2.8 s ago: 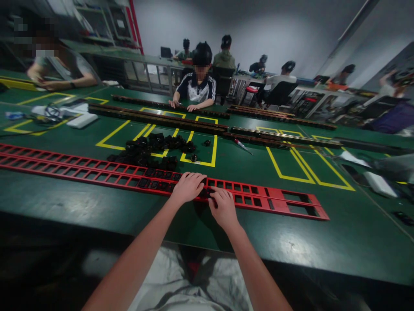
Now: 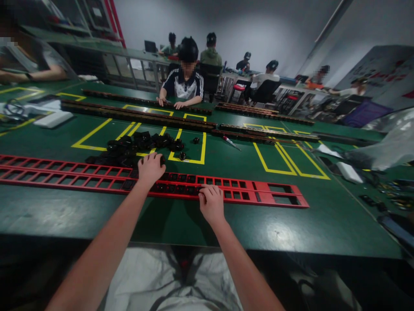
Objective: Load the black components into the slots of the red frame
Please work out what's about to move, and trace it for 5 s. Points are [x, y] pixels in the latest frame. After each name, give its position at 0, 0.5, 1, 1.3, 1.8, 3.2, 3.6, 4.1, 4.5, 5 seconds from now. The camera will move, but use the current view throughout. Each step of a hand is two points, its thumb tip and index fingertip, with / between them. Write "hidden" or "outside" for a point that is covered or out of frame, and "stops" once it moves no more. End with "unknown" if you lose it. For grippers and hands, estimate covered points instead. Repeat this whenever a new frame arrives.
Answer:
black square plastic component: [161, 161] [160, 160] [169, 166] [187, 184] [208, 189] [205, 181] [204, 180] [202, 179] stops
left hand: [164, 165]/[163, 156] [162, 163]/[161, 158] [167, 170]/[174, 163] [185, 187]/[190, 182] [197, 190]/[201, 178] [195, 189]/[198, 178] stops
right hand: [201, 193]/[199, 194] [202, 193]/[199, 193] [202, 193]/[199, 194] [203, 194]/[200, 190] [207, 193]/[207, 180] [208, 184]/[204, 177] [208, 184]/[204, 178] [206, 184]/[202, 183] stops

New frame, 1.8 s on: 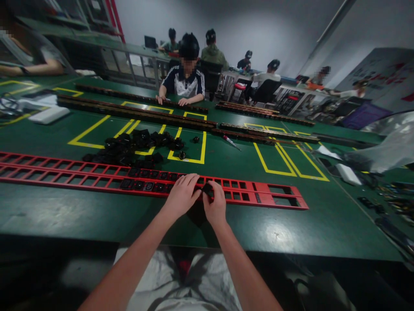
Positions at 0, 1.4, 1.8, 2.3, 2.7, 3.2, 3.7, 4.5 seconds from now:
black square plastic component: [208, 189] [205, 180] [204, 180] [202, 178] stops
right hand: [207, 193]/[207, 180] [208, 183]/[204, 177] stops

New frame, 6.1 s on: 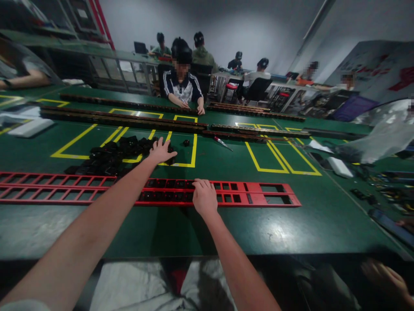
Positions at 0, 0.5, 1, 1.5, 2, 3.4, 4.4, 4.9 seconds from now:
black square plastic component: hidden hidden [178, 168] [178, 171] [196, 180] [207, 182] [203, 197] [199, 198]
left hand: [176, 152]/[169, 141] [186, 163]/[185, 155] [178, 174]/[181, 166] [179, 175]/[183, 168] [192, 182]/[196, 175] [191, 196]/[195, 186] stops
right hand: [196, 187]/[190, 184] [196, 187]/[192, 185] [196, 187]/[191, 185] [196, 186]/[192, 182] [196, 188]/[199, 173] [207, 186]/[206, 176] [204, 199]/[201, 194] [202, 200]/[198, 195]

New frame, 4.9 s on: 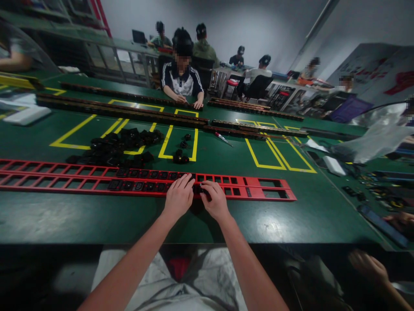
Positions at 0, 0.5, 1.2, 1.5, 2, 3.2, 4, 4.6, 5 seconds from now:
black square plastic component: [184, 159] [184, 159] [184, 159] [184, 159] [184, 159] [187, 162] [207, 182] [208, 176] [207, 178]
right hand: [204, 192]/[200, 188] [204, 193]/[198, 188] [204, 193]/[198, 189] [205, 191]/[201, 187] [203, 190]/[200, 183] [201, 190]/[199, 186] [208, 187]/[206, 177] [207, 181]/[206, 171] [209, 183]/[205, 173]

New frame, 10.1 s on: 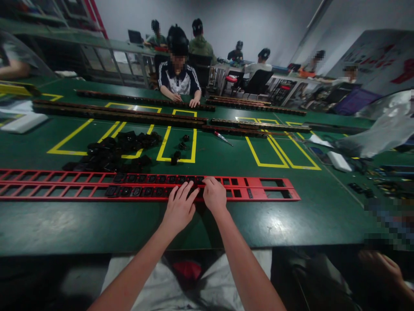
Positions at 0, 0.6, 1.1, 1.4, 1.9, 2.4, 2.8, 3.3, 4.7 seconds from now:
black square plastic component: [174, 161] [174, 161] [174, 161] [174, 161] [175, 161] [203, 177] [209, 188] [206, 188] [213, 193]
left hand: [192, 202]/[199, 189] [191, 204]/[199, 191] [191, 204]/[199, 191] [189, 189]/[190, 177] [181, 164]/[178, 161] [203, 179]/[205, 173] [206, 193]/[207, 186] [200, 192]/[204, 186] [199, 190]/[203, 187]
right hand: [208, 184]/[202, 182] [206, 187]/[200, 184] [205, 188]/[199, 184] [204, 189]/[199, 183] [236, 193]/[228, 193] [218, 181]/[213, 173] [217, 189]/[211, 184] [215, 190]/[208, 183] [211, 195]/[211, 191]

